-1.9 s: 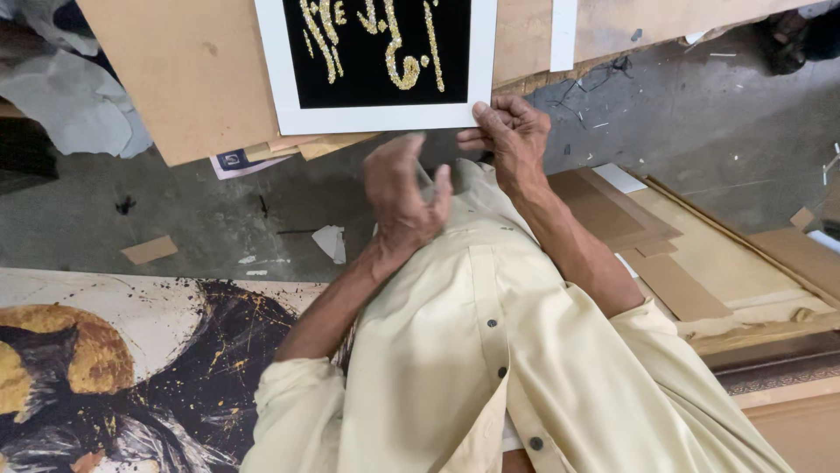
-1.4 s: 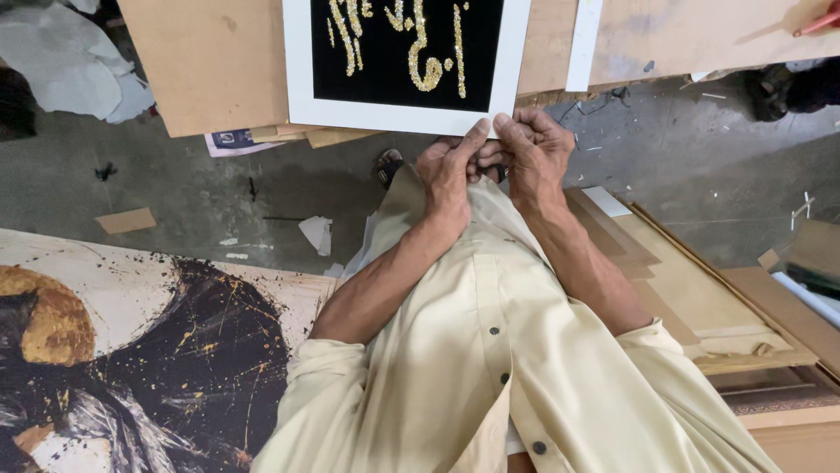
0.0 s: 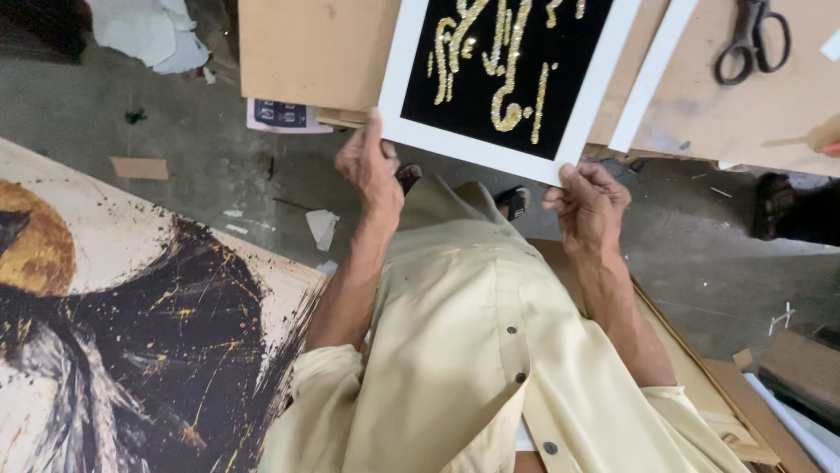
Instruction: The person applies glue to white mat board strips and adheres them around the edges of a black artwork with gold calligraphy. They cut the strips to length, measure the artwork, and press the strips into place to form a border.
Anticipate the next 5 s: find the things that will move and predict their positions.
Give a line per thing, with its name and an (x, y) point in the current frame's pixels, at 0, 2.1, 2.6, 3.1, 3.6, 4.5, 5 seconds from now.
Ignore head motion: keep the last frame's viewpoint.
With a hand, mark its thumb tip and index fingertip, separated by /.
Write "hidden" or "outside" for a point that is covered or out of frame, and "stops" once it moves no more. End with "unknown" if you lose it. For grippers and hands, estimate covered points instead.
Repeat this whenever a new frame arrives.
black panel with gold calligraphy: (505, 59) outside outside stops
long white mat board strip: (654, 68) (654, 68) (654, 68) (654, 68) (661, 63) (685, 113) (757, 169)
yellow glue bottle with red nozzle: (832, 147) (832, 147) (832, 147) (832, 147) (832, 147) outside outside
right hand: (569, 169)/(568, 170) (496, 209)/(512, 191) (597, 184)/(674, 169) (607, 163)/(653, 147) (656, 200)/(700, 170) outside outside

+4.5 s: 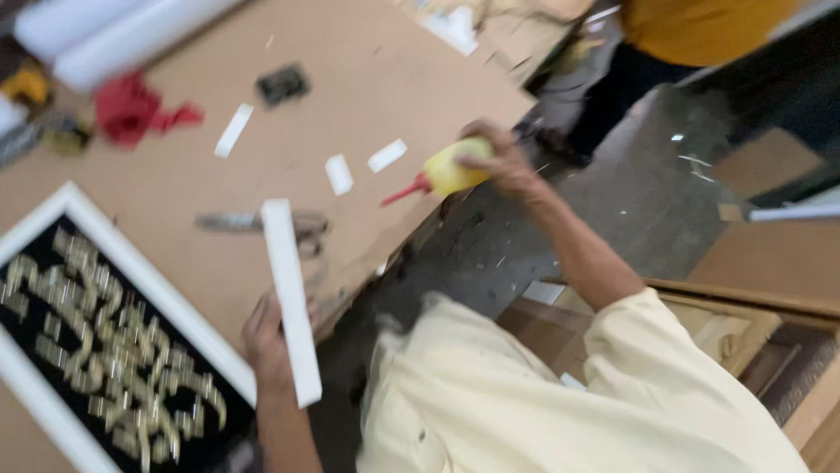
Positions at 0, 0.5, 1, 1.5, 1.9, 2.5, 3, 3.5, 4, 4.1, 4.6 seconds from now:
long white mat board strip: (291, 302) (323, 304) (321, 320) (329, 323) (330, 325) (328, 325) (326, 321) (328, 322) (327, 319) (328, 316) (329, 310)
yellow glue bottle with red nozzle: (455, 167) (426, 209) (415, 239) (426, 223) (424, 219) (431, 222) (438, 247) (435, 243) (441, 245) (439, 243) (430, 254)
left hand: (273, 299)/(294, 296) (307, 303)/(332, 289) (307, 319)/(332, 302) (315, 319)/(340, 309) (317, 321)/(343, 309) (313, 321)/(341, 313) (311, 320)/(337, 306) (313, 319)/(340, 308) (313, 315)/(342, 308) (315, 312)/(342, 305) (314, 303)/(339, 293)
right hand: (456, 164)/(461, 144) (425, 203)/(445, 174) (408, 230)/(430, 202) (420, 223)/(446, 198) (420, 219)/(447, 195) (426, 223)/(455, 200) (437, 234)/(464, 211) (436, 230)/(461, 209) (440, 241)/(462, 224) (438, 248)/(462, 231) (431, 250)/(452, 233)

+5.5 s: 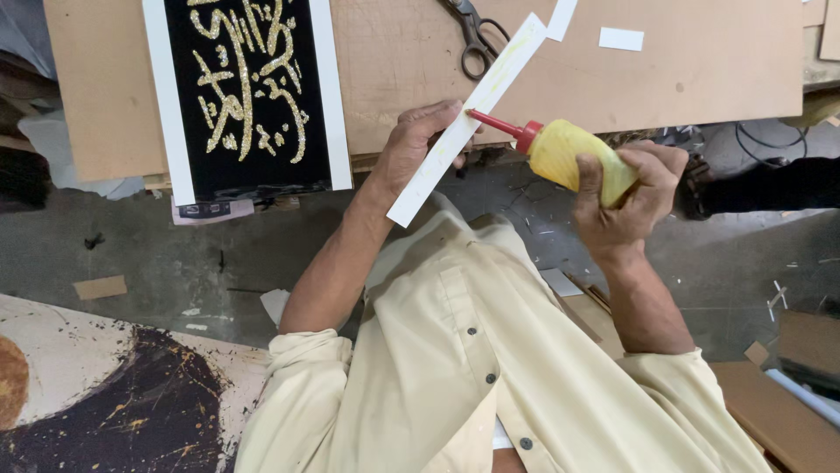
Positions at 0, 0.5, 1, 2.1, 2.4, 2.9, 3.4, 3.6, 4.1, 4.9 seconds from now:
long white mat board strip: (467, 120) (464, 110) (462, 105) (455, 95) (456, 98) (457, 97) (454, 99) (454, 93) (453, 94) (449, 103)
yellow glue bottle with red nozzle: (577, 159) (562, 181) (563, 148) (482, 213) (480, 213) (514, 204) (513, 191) (494, 212) (530, 174) (628, 86)
left hand: (454, 103)/(476, 114) (447, 94)/(472, 111) (444, 90)/(468, 103) (437, 74)/(463, 90) (440, 76)/(466, 91) (442, 73)/(468, 88) (438, 74)/(465, 87) (437, 74)/(464, 90) (439, 78)/(460, 91) (441, 81)/(463, 93)
right hand: (564, 176)/(607, 174) (557, 189)/(600, 189) (553, 172)/(595, 167) (508, 208)/(541, 198) (504, 211)/(540, 202) (534, 201)/(569, 195) (531, 194)/(565, 190) (526, 189)/(561, 181) (554, 157)/(595, 154) (629, 79)/(678, 78)

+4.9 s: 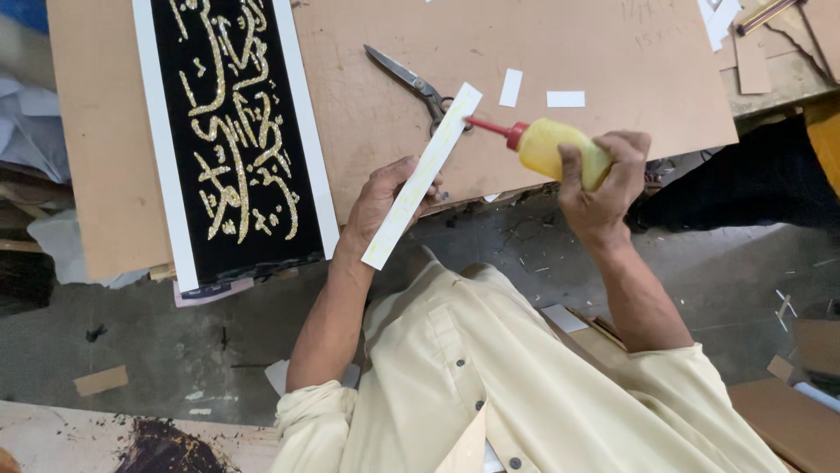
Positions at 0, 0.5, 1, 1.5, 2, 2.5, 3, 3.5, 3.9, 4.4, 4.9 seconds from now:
long white mat board strip: (421, 176) (425, 180) (393, 185) (388, 176) (428, 157) (420, 189) (390, 194) (386, 255) (415, 261) (411, 260) (398, 274)
yellow glue bottle with red nozzle: (562, 152) (567, 146) (606, 109) (623, 81) (630, 91) hidden hidden hidden hidden hidden hidden
left hand: (412, 160)/(432, 166) (414, 164)/(433, 174) (381, 164)/(397, 173) (374, 165)/(390, 160) (432, 171)/(408, 132) (433, 218)/(389, 164) (402, 226)/(343, 164) (393, 266)/(357, 214) (416, 276)/(395, 219) (412, 277)/(397, 217) (403, 278)/(406, 235)
right hand: (567, 142)/(605, 138) (572, 135)/(611, 132) (624, 90)/(621, 95) (629, 62)/(660, 67) (534, 208)/(544, 190) (395, 271)/(437, 251) (399, 285)/(434, 265) (425, 313)/(452, 300) (434, 324)/(460, 308) (453, 314)/(480, 301) (430, 290)/(434, 267)

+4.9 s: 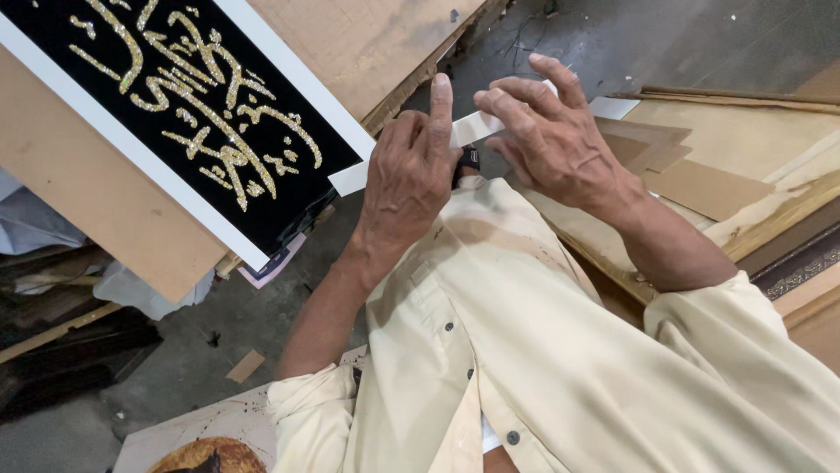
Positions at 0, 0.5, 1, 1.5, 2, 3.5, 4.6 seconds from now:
black panel with gold calligraphy: (190, 92) (190, 92) (190, 92) (190, 92) (190, 92) (290, 149) (295, 149)
long white mat board strip: (449, 137) (408, 154) (322, 193) (307, 193) (313, 193) (324, 181) (331, 183)
left hand: (454, 140)/(439, 80) (445, 171)/(391, 105) (284, 276)/(193, 301) (293, 247)/(240, 246) (285, 248)/(265, 246) (278, 246)/(268, 237) (357, 173)/(367, 179)
right hand: (490, 137)/(490, 100) (462, 147)/(464, 111) (377, 158)/(351, 123) (357, 156)/(317, 128) (357, 161)/(321, 135) (403, 113)/(408, 97) (388, 117)/(393, 116)

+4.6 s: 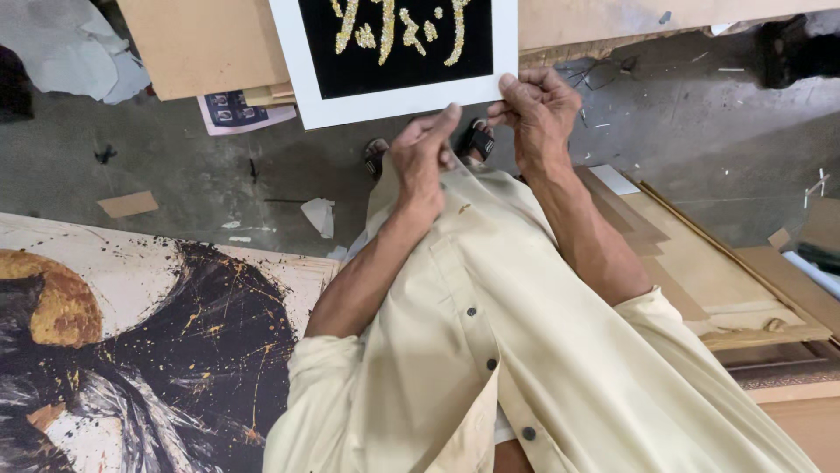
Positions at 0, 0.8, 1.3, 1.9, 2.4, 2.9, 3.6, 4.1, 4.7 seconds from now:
black panel with gold calligraphy: (396, 39) (406, 28) (414, 12) (389, 14) (410, 14) outside outside outside outside
long white mat board strip: (409, 101) (413, 99) (413, 95) (407, 102) (412, 97) (407, 97) (428, 66) (400, 100) (400, 100)
black and yellow tape measure: hidden hidden hidden hidden hidden hidden outside outside (528, 112)
left hand: (449, 112)/(443, 121) (392, 90)/(388, 117) (304, 101)/(331, 127) (492, 79)/(483, 90) (363, 98)/(363, 127) (314, 147)/(353, 152) (580, 137)/(571, 48) (512, 81)/(473, 40) (501, 123)/(506, 108)
right hand: (509, 79)/(512, 80) (512, 75)/(516, 77) (516, 69)/(519, 73) (507, 80)/(510, 80) (510, 77)/(514, 77) (518, 76)/(512, 86) outside outside (526, 140)/(517, 93)

